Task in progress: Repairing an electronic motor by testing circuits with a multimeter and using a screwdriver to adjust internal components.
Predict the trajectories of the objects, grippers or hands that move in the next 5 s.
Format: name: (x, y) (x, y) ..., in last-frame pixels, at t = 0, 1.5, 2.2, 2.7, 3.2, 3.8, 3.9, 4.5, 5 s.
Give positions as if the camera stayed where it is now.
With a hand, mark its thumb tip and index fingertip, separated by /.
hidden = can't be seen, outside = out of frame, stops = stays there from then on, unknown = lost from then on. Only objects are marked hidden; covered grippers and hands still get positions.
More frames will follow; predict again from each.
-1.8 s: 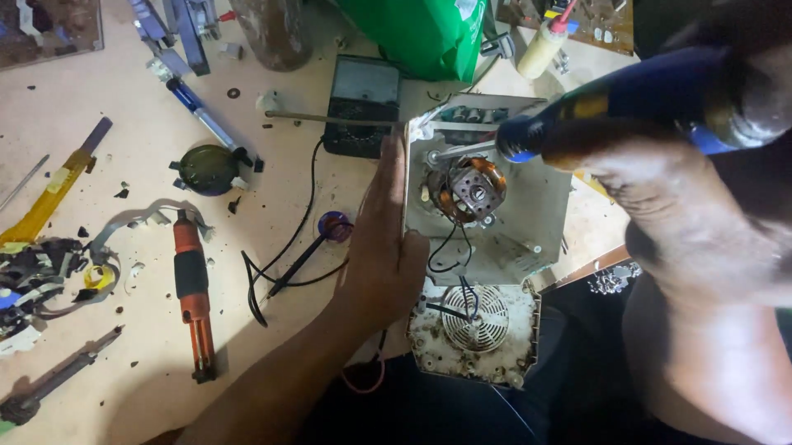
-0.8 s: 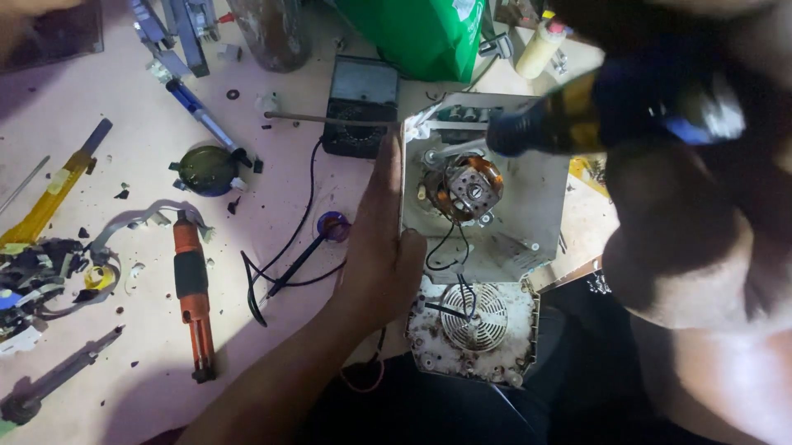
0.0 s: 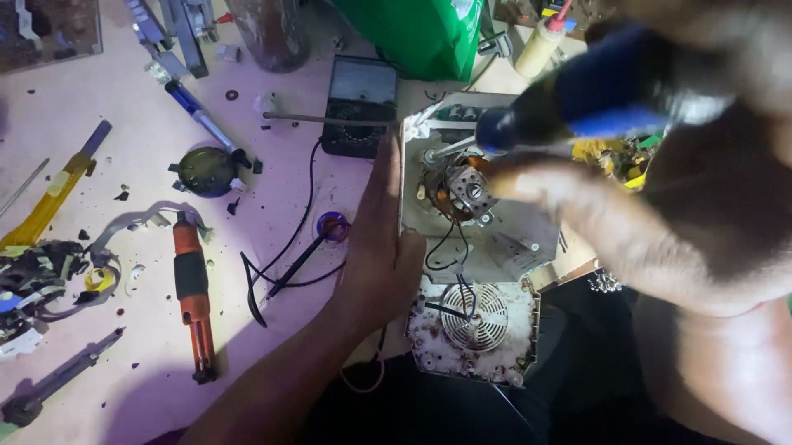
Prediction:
blue-handled screwdriver: (563, 105) (580, 94) (554, 95) (688, 82) (783, 72) (597, 192) (577, 223) (566, 235) hidden
white and teal blender housing: (481, 188) (484, 188) (481, 189) (483, 189) (485, 187) (482, 189) (482, 188) (486, 191) (493, 200)
right hand: (533, 160)/(624, 23) (565, 132)/outside (676, 108)/outside unknown

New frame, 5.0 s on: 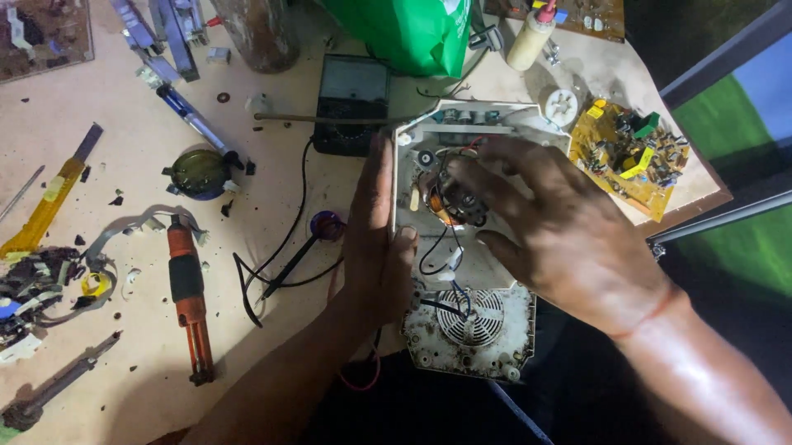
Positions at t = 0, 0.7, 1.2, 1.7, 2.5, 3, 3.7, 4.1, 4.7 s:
white and teal blender housing: (480, 193) (480, 193) (486, 194) (489, 192) (502, 193) (493, 185) (497, 195) (501, 203) (493, 181)
electric motor with copper coils: (455, 193) (451, 191) (459, 195) (461, 198) (472, 200) (473, 205) (487, 233) (510, 247) (500, 231)
left hand: (402, 228)/(384, 144) (409, 227)/(387, 147) (415, 231)/(399, 155) (414, 233)/(403, 156) (430, 168)/(465, 112) (418, 156)/(444, 98) (419, 174)/(442, 111) (444, 208)/(428, 118) (416, 205)/(443, 135)
right hand: (476, 240)/(462, 173) (500, 195)/(436, 166) (480, 241)/(441, 166) (481, 246)/(444, 166) (485, 244)/(455, 170) (478, 238)/(458, 170) (500, 277)/(461, 191) (519, 294)/(477, 184) (507, 275)/(487, 167)

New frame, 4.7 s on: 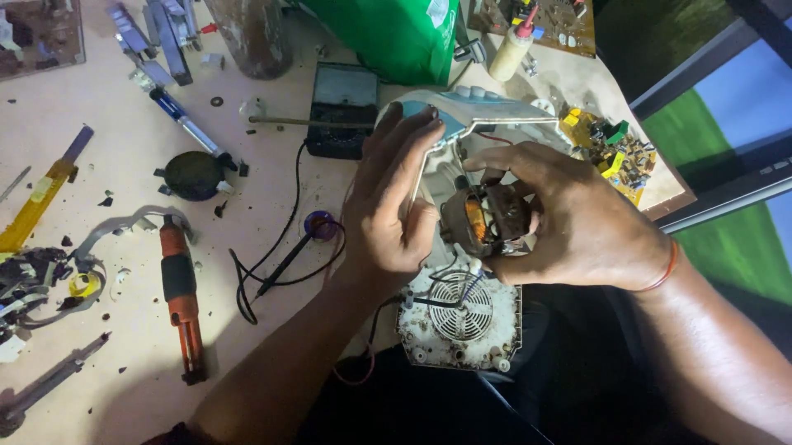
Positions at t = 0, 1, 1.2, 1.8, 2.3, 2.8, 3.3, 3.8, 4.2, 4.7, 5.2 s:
electric motor with copper coils: (488, 219) (476, 225) (477, 227) (493, 229) (492, 228) (482, 219) (480, 223) (478, 218) (477, 225) (472, 219) (465, 221)
left hand: (410, 198)/(436, 131) (425, 193)/(439, 137) (440, 204)/(434, 122) (464, 282)/(456, 218) (496, 292)/(464, 203) (474, 241)/(461, 203) (451, 236)/(445, 229) (437, 228)/(464, 227) (450, 238)/(451, 227) (452, 243)/(447, 208) (451, 240)/(444, 211)
right hand: (494, 264)/(474, 163) (469, 261)/(495, 202) (471, 263)/(496, 206) (486, 272)/(515, 203) (483, 278)/(506, 196) (504, 284)/(524, 201) (489, 281)/(513, 217) (491, 267)/(520, 204) (485, 275)/(522, 210) (495, 262)/(531, 198) (504, 254)/(523, 212)

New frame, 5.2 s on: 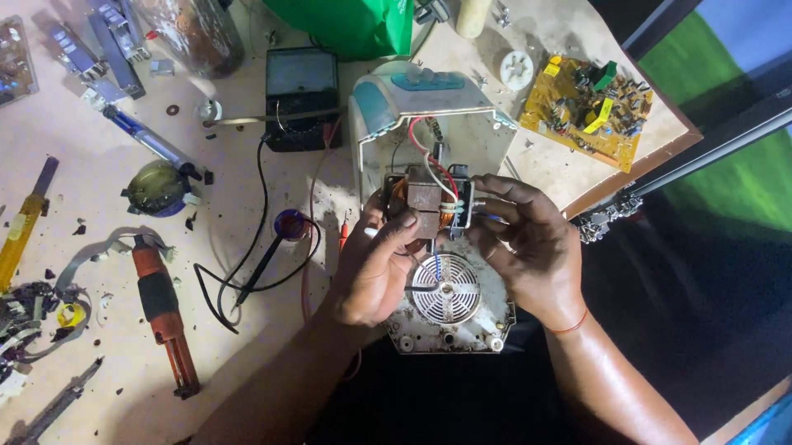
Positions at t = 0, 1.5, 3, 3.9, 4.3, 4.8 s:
left hand: (415, 225)/(406, 195) (400, 219)/(392, 207) (397, 210)/(397, 200) (399, 204)/(403, 199) stops
right hand: (471, 234)/(487, 186) (464, 222)/(460, 217) (466, 225)/(466, 253) (464, 234)/(464, 226) (464, 231)/(467, 242) (463, 222)/(469, 253)

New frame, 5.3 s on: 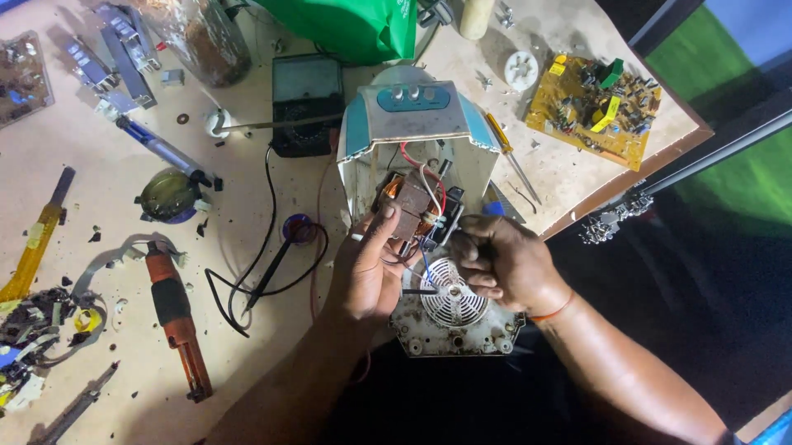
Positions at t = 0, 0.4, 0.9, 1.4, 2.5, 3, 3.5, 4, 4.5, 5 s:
electric motor with copper coils: (418, 208) (430, 206) (441, 198) (451, 192) (435, 206) (436, 184) stops
left hand: (397, 208)/(402, 203) (401, 213)/(405, 208) (417, 214)/(414, 191) (377, 231)/(383, 207) (366, 261)/(387, 222) (395, 262)/(382, 262) (432, 230)/(424, 182) (429, 231)/(421, 144) (442, 228)/(420, 140) (442, 253)/(428, 151)
right hand: (467, 224)/(468, 254) (450, 231)/(465, 191) (435, 230)/(445, 197) (469, 200)/(448, 185) (467, 209)/(473, 211) (463, 230)/(464, 214) (443, 250)/(442, 213) (446, 256)/(446, 230) (446, 261)/(452, 245) (459, 260)/(454, 239)

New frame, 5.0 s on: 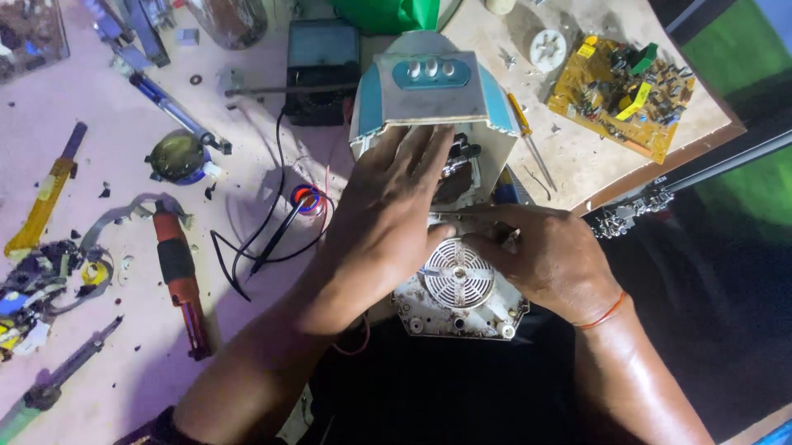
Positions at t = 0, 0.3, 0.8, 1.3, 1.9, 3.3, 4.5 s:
black multimeter probe: (272, 242) (272, 242) (272, 242) (272, 242) (272, 242) (246, 139) (448, 262)
left hand: (450, 234)/(444, 125) (404, 263)/(404, 232) (387, 276)/(375, 255) (375, 263)/(402, 217) (403, 257)/(402, 227) (392, 245)/(388, 251) (362, 215)/(373, 195)
right hand: (467, 242)/(464, 220) (464, 247)/(467, 234) (406, 263)/(392, 228) (437, 243)/(436, 226) (535, 203)/(532, 182) (250, 177)/(263, 153) (445, 278)/(433, 250)

